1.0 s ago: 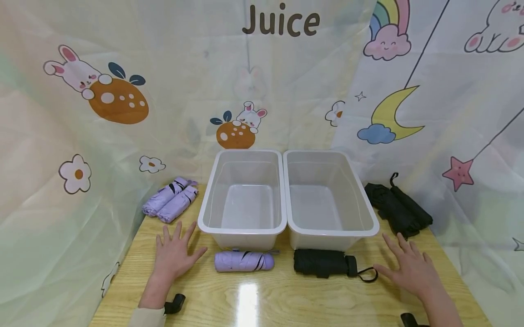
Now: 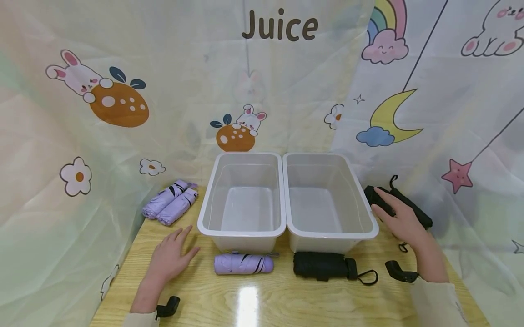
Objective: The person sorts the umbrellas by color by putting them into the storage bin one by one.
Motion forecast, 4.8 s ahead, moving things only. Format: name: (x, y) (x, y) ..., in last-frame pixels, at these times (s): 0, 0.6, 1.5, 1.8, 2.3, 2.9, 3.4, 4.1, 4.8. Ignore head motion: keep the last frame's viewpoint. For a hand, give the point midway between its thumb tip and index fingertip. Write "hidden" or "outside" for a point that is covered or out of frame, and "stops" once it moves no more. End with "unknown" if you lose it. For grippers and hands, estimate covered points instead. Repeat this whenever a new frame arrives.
purple folded umbrella: (178, 207) (178, 207) (182, 203) (183, 202) (186, 202) (185, 205) (175, 189) (194, 169) (232, 161)
left hand: (194, 238) (182, 228) (181, 205) (185, 204) (190, 201) (190, 203) (181, 190) (203, 171) (240, 164)
right hand: (377, 199) (362, 195) stops

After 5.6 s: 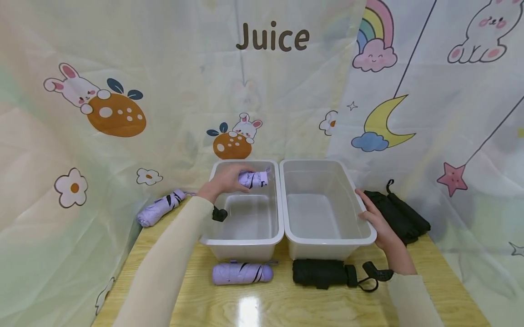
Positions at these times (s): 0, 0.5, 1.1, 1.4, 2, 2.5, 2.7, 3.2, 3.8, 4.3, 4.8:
purple folded umbrella: (247, 180) (253, 185) (256, 190) (255, 192) (254, 198) (250, 200) stops
left hand: (255, 183) (259, 188) (260, 195) (260, 197) (258, 200) (256, 181) (246, 176) (186, 179) (161, 196) (166, 198) (174, 203)

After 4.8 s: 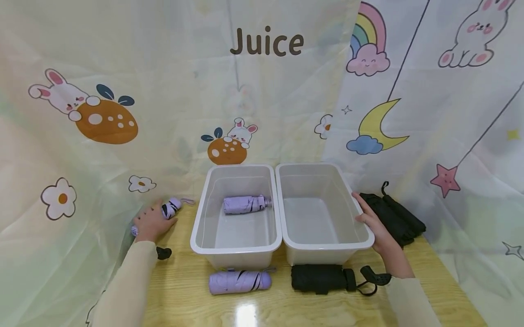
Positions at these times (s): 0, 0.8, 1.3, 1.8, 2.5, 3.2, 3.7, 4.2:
purple folded umbrella: (162, 213) (165, 220) (168, 192) (206, 177) (238, 185) (247, 198) (250, 202) (250, 207)
left hand: (169, 211) (170, 219) (177, 192) (213, 178) (244, 189) (251, 202) (255, 206) (254, 211)

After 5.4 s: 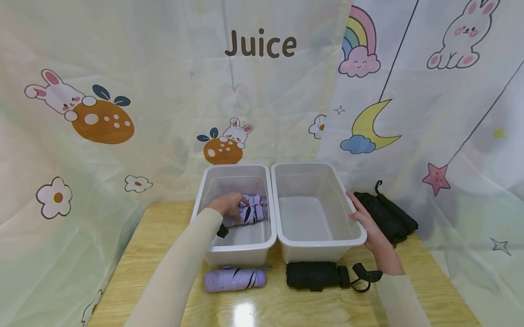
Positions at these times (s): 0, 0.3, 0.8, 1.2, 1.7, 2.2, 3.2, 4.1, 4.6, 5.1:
purple folded umbrella: (236, 280) (236, 280) (236, 280) (236, 280) (236, 280) (238, 281) (241, 287) (241, 287) (226, 230) (231, 202)
left hand: (247, 214) (246, 207) (238, 193) (223, 221) (228, 284) (235, 285) (250, 290) (250, 287) (236, 234) (238, 205)

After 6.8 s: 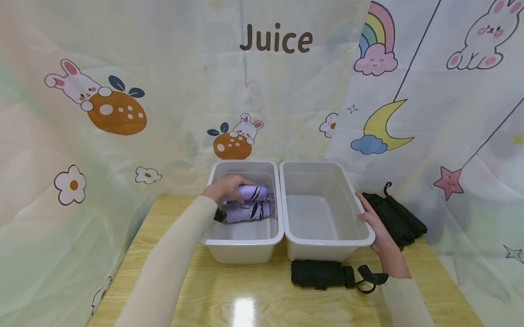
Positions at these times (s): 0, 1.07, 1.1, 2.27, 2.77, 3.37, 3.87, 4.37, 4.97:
black folded umbrella: (390, 219) (390, 219) (390, 219) (390, 219) (390, 219) (390, 219) (390, 219) (390, 219) (382, 211)
left hand: (251, 195) (255, 200) (255, 199) (239, 175) (215, 190) (214, 197) stops
right hand: (361, 202) (360, 203) (360, 203) (360, 203) (360, 202) (361, 202) (361, 203) (371, 201) (378, 209)

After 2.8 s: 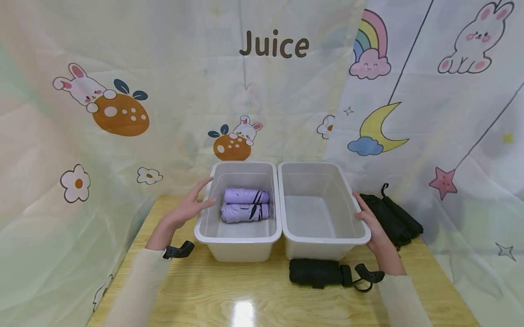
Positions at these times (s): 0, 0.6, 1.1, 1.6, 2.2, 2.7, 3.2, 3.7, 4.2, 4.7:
black folded umbrella: (386, 219) (386, 219) (386, 219) (386, 219) (377, 210) (376, 208) (374, 208) (378, 178) (354, 158) (314, 167)
right hand: (357, 202) (357, 202) (358, 202) (367, 201) (375, 210) (375, 210) (374, 208) (375, 180) (349, 160) (311, 170)

